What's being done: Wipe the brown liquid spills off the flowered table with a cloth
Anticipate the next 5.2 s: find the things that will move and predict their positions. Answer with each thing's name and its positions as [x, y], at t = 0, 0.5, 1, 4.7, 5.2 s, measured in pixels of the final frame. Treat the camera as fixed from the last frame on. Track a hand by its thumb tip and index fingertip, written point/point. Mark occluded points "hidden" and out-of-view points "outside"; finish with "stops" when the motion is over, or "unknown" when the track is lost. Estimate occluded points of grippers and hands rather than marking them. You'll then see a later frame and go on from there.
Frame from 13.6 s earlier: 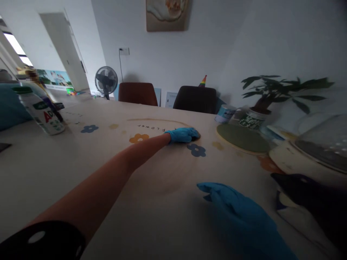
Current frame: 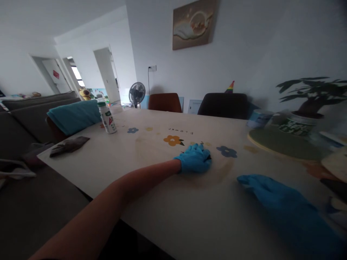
small black wiping cloth: [202, 158] [198, 150] [170, 138] [156, 144] [157, 174]
left hand: [208, 160]/[205, 158] [202, 150]/[201, 149] [176, 140]/[172, 139] [155, 145]/[160, 143] [153, 175]/[165, 173]

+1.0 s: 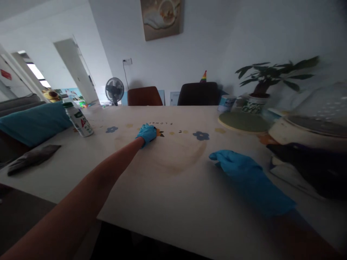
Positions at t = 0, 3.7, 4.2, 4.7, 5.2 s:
small black wiping cloth: [152, 131] [138, 139] [141, 168] [186, 168] [199, 136]
left hand: [157, 133]/[154, 132] [137, 141]/[142, 138] [136, 170]/[149, 166] [187, 170]/[195, 166] [201, 136]/[203, 136]

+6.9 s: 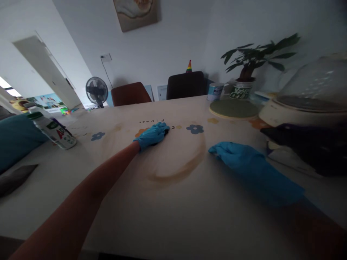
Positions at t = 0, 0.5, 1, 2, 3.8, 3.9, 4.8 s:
small black wiping cloth: [163, 132] [171, 123] [186, 148] [163, 178] [170, 138] [170, 138] [177, 121]
left hand: [162, 132]/[168, 129] [174, 122]/[176, 123] [189, 145]/[203, 144] [158, 185]/[174, 184] [67, 130]/[82, 141] [69, 130]/[84, 142] [86, 138]/[93, 145]
right hand: [220, 152]/[209, 154] [217, 153]/[208, 153] [218, 153]/[208, 152] [218, 152]/[208, 154] [208, 141]/[201, 146] [197, 141]/[190, 145] [176, 120]/[174, 118]

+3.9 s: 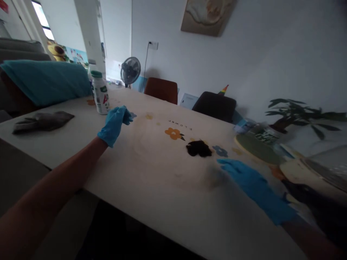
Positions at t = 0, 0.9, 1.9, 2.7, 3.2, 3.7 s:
small black wiping cloth: [198, 149] [202, 135] [201, 168] [208, 143] [179, 122] [141, 121]
left hand: [126, 102]/[128, 117] [134, 115]/[135, 124] [134, 119]/[135, 126] [128, 123]/[131, 119] [129, 125]/[130, 127] unknown
right hand: [225, 164]/[214, 163] [200, 134]/[198, 130] [202, 175]/[197, 163] [206, 144]/[202, 139] [177, 124]/[175, 121] [140, 121]/[139, 115]

